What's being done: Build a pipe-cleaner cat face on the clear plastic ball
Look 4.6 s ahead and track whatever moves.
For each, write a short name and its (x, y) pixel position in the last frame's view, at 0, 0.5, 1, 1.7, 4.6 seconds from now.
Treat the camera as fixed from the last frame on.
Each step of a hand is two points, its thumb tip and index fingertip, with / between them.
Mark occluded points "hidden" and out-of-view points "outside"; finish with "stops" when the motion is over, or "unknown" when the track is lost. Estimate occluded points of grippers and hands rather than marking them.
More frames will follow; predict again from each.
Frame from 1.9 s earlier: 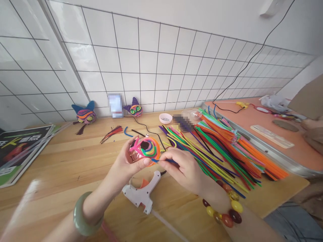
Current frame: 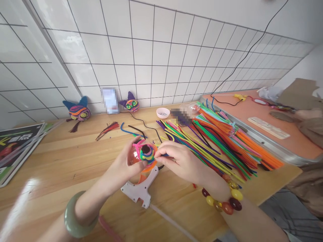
clear plastic ball with pipe-cleaner cat face: (143, 154) (145, 157) (145, 158) (147, 160) (116, 136)
short blue pipe cleaner: (159, 157) (159, 157) (158, 159) (160, 160) (120, 117)
left hand: (149, 158)/(144, 137) (151, 159)/(150, 141) (150, 163)/(154, 148) (151, 164)/(151, 148) (113, 130)/(119, 126)
right hand: (158, 157)/(156, 161) (157, 162)/(155, 162) (157, 162)/(155, 165) (158, 163)/(156, 165) (181, 167)/(169, 152)

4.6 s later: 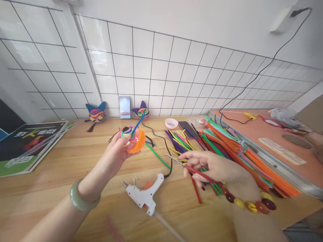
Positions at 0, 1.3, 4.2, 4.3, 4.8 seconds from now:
clear plastic ball with pipe-cleaner cat face: (133, 140) (148, 153) (151, 154) (153, 154) (157, 158)
short blue pipe cleaner: (138, 124) (163, 142) (161, 170) (161, 170) hidden
red-handled scissors: (187, 167) (162, 168) (184, 159) hidden hidden
left hand: (132, 134)/(136, 131) (152, 149)/(151, 143) (153, 151)/(151, 143) (157, 154)/(153, 143) (163, 162)/(153, 146)
right hand: (189, 177)/(178, 161) (163, 169)/(159, 149) (183, 154)/(183, 151) (175, 150)/(173, 143) (165, 161)/(167, 155)

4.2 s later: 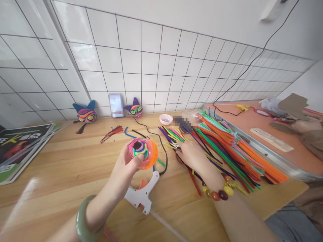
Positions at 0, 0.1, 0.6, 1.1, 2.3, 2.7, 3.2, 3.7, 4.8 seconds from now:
clear plastic ball with pipe-cleaner cat face: (143, 153) (145, 153) (149, 157) (149, 156) (148, 157) (148, 158) stops
left hand: (144, 150)/(143, 141) (149, 153)/(145, 141) (155, 161)/(145, 144) (156, 161)/(147, 142) (155, 160)/(148, 144) (155, 160)/(149, 145) (156, 159)/(150, 147) (147, 151)/(149, 145) (149, 151)/(150, 145)
right hand: (177, 150)/(178, 147) (169, 146)/(167, 139) (157, 160)/(160, 153) (157, 159)/(159, 153) (157, 160)/(158, 154) (157, 161)/(158, 154) (156, 161)/(156, 153) (157, 160)/(158, 153) (160, 152)/(158, 150)

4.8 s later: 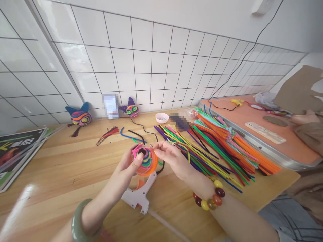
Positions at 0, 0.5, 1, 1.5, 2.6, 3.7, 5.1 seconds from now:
clear plastic ball with pipe-cleaner cat face: (145, 160) (145, 160) (139, 150) (147, 150) (150, 159) (150, 157) (144, 156)
left hand: (143, 151)/(145, 145) (145, 155)/(144, 143) (148, 162)/(126, 134) (155, 172)/(132, 138) (126, 145)/(140, 140) (137, 151)/(146, 146) (147, 157)/(144, 142)
right hand: (155, 152)/(153, 150) (151, 158)/(153, 150) (156, 151)/(153, 137) (153, 164)/(155, 133) (162, 174)/(153, 135) (165, 167)/(152, 139) (153, 158)/(149, 141)

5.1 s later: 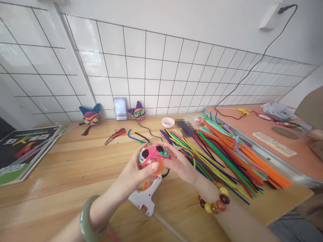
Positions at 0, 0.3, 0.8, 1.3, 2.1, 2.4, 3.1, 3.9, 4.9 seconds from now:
clear plastic ball with pipe-cleaner cat face: (153, 158) (153, 157) (154, 157) (154, 157) (154, 158) (155, 159) (154, 158) (132, 142) (116, 136)
white hot glue gun: (145, 197) (145, 197) (145, 197) (145, 197) (145, 197) (145, 197) (145, 197) (145, 197) (147, 159)
left hand: (157, 159)/(152, 144) (159, 163)/(151, 142) (161, 165)/(153, 145) (161, 166)/(154, 146) (161, 167)/(153, 146) (161, 167)/(152, 146) (160, 166)/(152, 146) (138, 144)/(132, 134) (126, 138)/(110, 128)
right hand: (162, 160)/(158, 144) (162, 162)/(158, 144) (161, 165)/(158, 144) (161, 167)/(157, 145) (161, 167)/(157, 145) (161, 168)/(157, 145) (160, 166)/(156, 145) (156, 171)/(154, 163) (160, 159)/(153, 154)

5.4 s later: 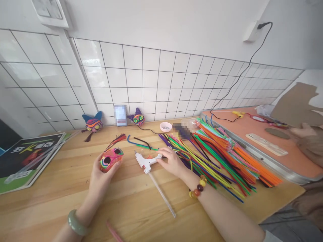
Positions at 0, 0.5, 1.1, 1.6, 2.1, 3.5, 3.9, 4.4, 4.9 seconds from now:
clear plastic ball with pipe-cleaner cat face: (111, 160) (117, 164) (116, 165) (115, 164) (112, 162) stops
left hand: (120, 159)/(106, 152) (125, 168)/(116, 155) (123, 167)/(114, 156) (123, 167)/(113, 157) (120, 165)/(108, 156) stops
right hand: (159, 159)/(155, 152) (167, 149)/(164, 147) (168, 146)/(166, 143) (176, 130)/(176, 128) (171, 133)/(171, 131) (180, 142)/(179, 140) (175, 144)/(176, 144) (174, 142)/(173, 140) (179, 141)/(180, 142)

